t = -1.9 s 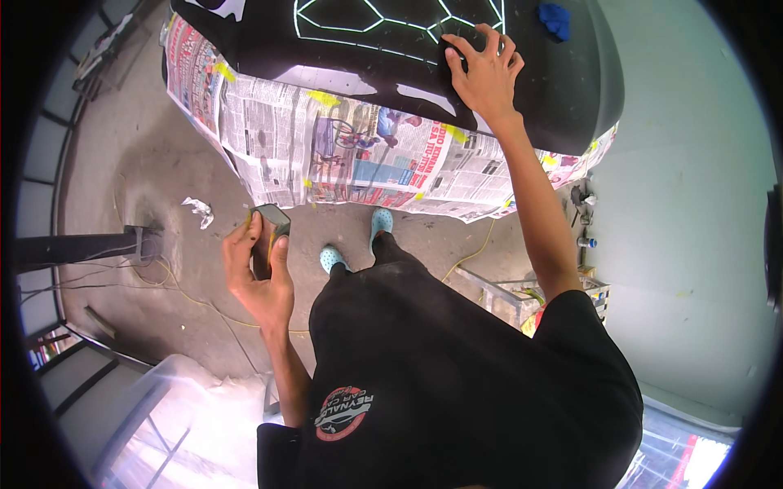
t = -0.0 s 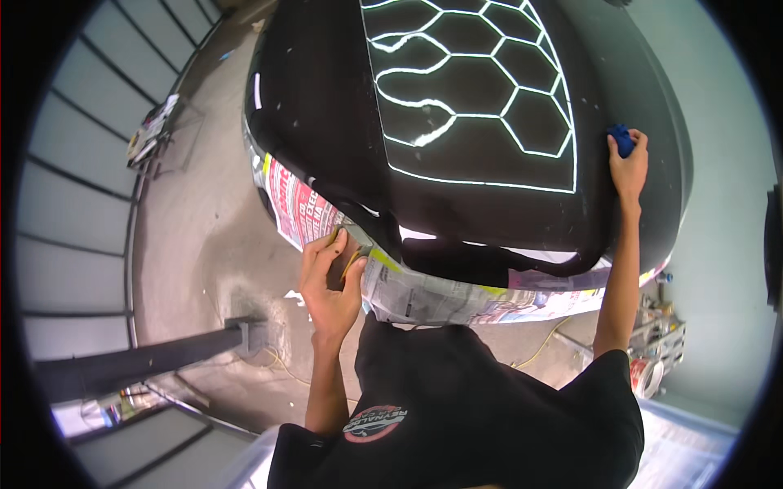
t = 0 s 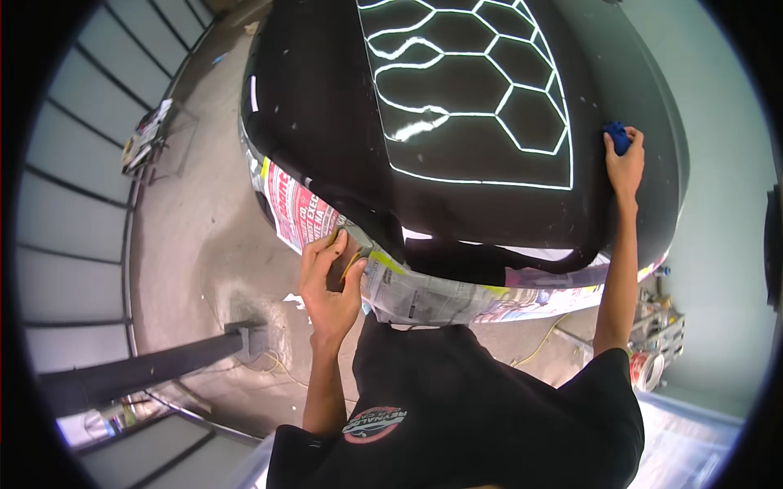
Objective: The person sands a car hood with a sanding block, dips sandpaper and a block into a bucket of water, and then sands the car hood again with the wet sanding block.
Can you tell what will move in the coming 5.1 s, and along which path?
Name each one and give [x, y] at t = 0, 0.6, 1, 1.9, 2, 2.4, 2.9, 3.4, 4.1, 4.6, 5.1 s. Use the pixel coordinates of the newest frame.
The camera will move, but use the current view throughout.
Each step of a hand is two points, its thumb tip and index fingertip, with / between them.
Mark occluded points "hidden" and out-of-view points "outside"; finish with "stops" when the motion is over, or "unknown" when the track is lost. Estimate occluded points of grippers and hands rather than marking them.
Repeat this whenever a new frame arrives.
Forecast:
sanding block wrapped in sandpaper: [347, 256] [351, 241] [363, 229] [308, 256] [303, 259] [299, 251] [293, 250] [295, 244] [351, 77] [358, 89] [355, 84]
left hand: [359, 258]/[346, 232] [362, 248]/[354, 218] [375, 235]/[367, 206] [321, 259]/[304, 235] [314, 261]/[297, 238] [310, 254]/[293, 230] [304, 252]/[287, 229] [307, 244]/[289, 221] [361, 81]/[354, 66] [370, 85]/[365, 68] [365, 85]/[361, 69]
right hand: [610, 130]/[628, 128] [610, 138]/[632, 140] [608, 138]/[630, 138] [343, 29]/[353, 12] [344, 34]/[353, 18] [340, 48]/[344, 32] [317, 213]/[306, 196] [382, 344]/[382, 334] [490, 234]/[489, 226] [515, 215]/[519, 207] [511, 214]/[515, 208]

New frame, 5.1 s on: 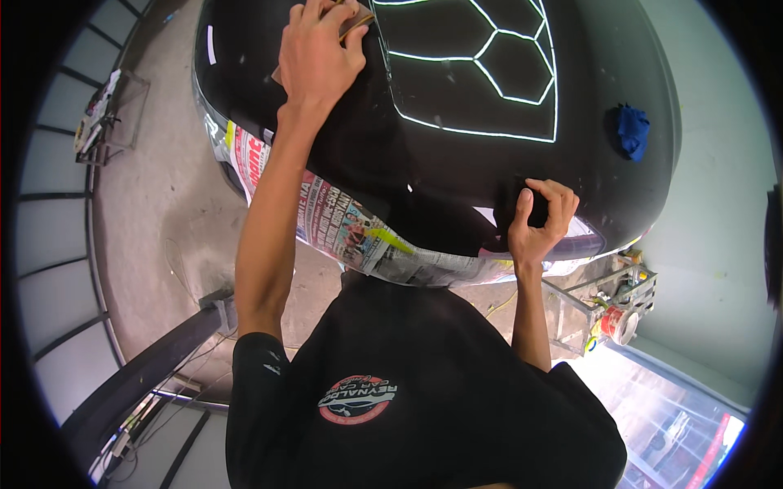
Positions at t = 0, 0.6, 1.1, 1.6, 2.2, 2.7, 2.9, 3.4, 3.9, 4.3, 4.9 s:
sanding block wrapped in sandpaper: [343, 28] [344, 28] [344, 28] [343, 28] [341, 24] [341, 33] [346, 35] [295, 73] [290, 69] [298, 65] [342, 26]
right hand: [523, 187]/[528, 181] [523, 189]/[526, 186] [523, 190]/[524, 189] stops

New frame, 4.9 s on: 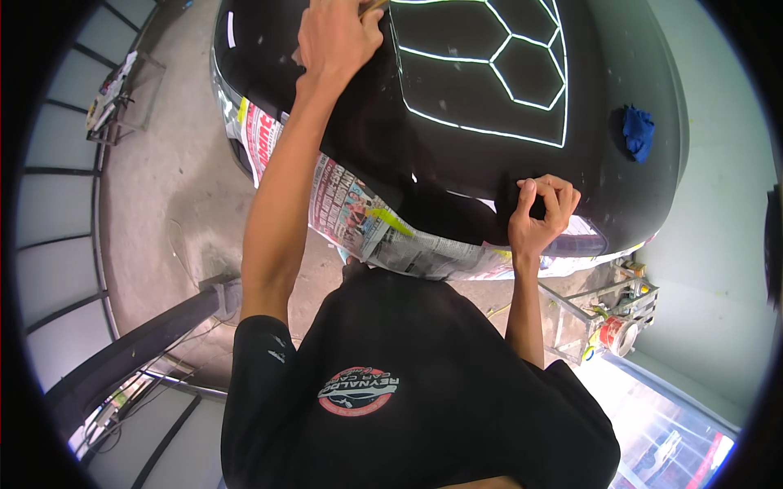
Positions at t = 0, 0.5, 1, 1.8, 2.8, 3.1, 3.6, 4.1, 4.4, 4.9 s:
sanding block wrapped in sandpaper: [357, 15] [355, 20] [357, 31] [360, 16] [311, 61] [284, 131] [272, 175] [294, 184] [328, 183] [364, 166]
left hand: [372, 16]/[366, 1] [373, 20]/[367, 6] [376, 24]/[370, 7] [377, 16]/outside [327, 56]/[311, 34] [300, 127]/[281, 104] [285, 170]/[265, 148] [312, 179]/[296, 153] [341, 185]/[330, 156] [381, 170]/[364, 149]
right hand: [524, 180]/[525, 187] [524, 180]/[524, 187] [523, 181]/[524, 189] [522, 180]/[524, 189] [532, 151]/[531, 165] [435, 14]/outside [400, 13]/outside [441, 82]/[471, 20] [510, 77]/[520, 57] [464, 111]/[455, 96]

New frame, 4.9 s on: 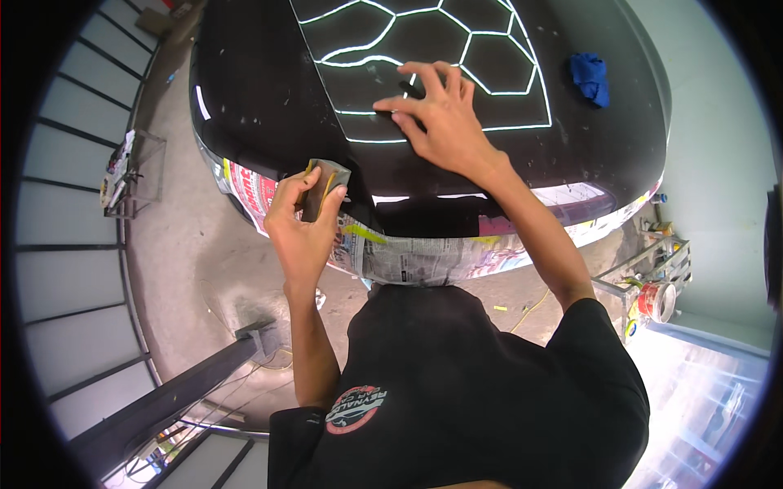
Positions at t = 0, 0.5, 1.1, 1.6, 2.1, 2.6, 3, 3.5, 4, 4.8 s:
sanding block wrapped in sandpaper: [323, 188] [336, 164] [341, 140] [343, 138] [344, 144] [345, 135] [343, 137] [345, 141] [344, 130] [338, 130]
left hand: [338, 188]/[319, 174] [345, 163]/[330, 145] [354, 143]/[346, 126] [357, 139]/[353, 124] [355, 144]/[352, 128] [356, 137]/[353, 125] [356, 138]/[351, 125] [358, 142]/[353, 132] [356, 135]/[352, 122] [352, 135]/[348, 126]
right hand: [401, 115]/[387, 104] [460, 50]/[458, 29] [489, 46]/[490, 38] [486, 51]/[487, 42] stops

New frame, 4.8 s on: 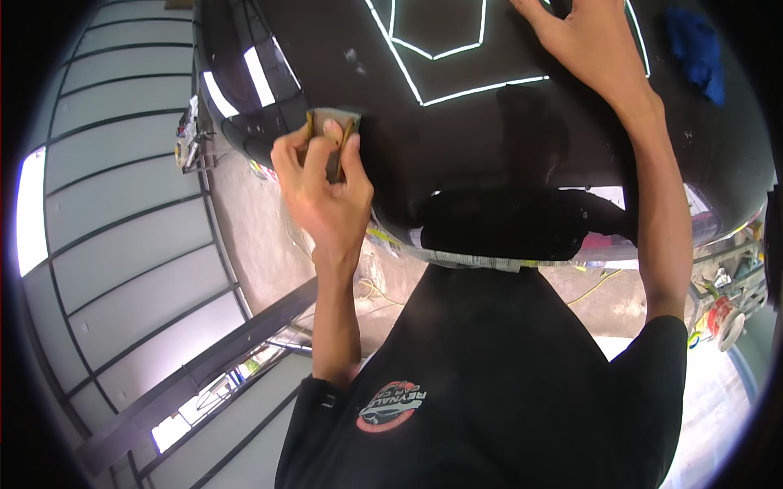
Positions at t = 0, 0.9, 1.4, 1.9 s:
sanding block wrapped in sandpaper: [332, 142] [336, 141] [335, 146] [342, 154]

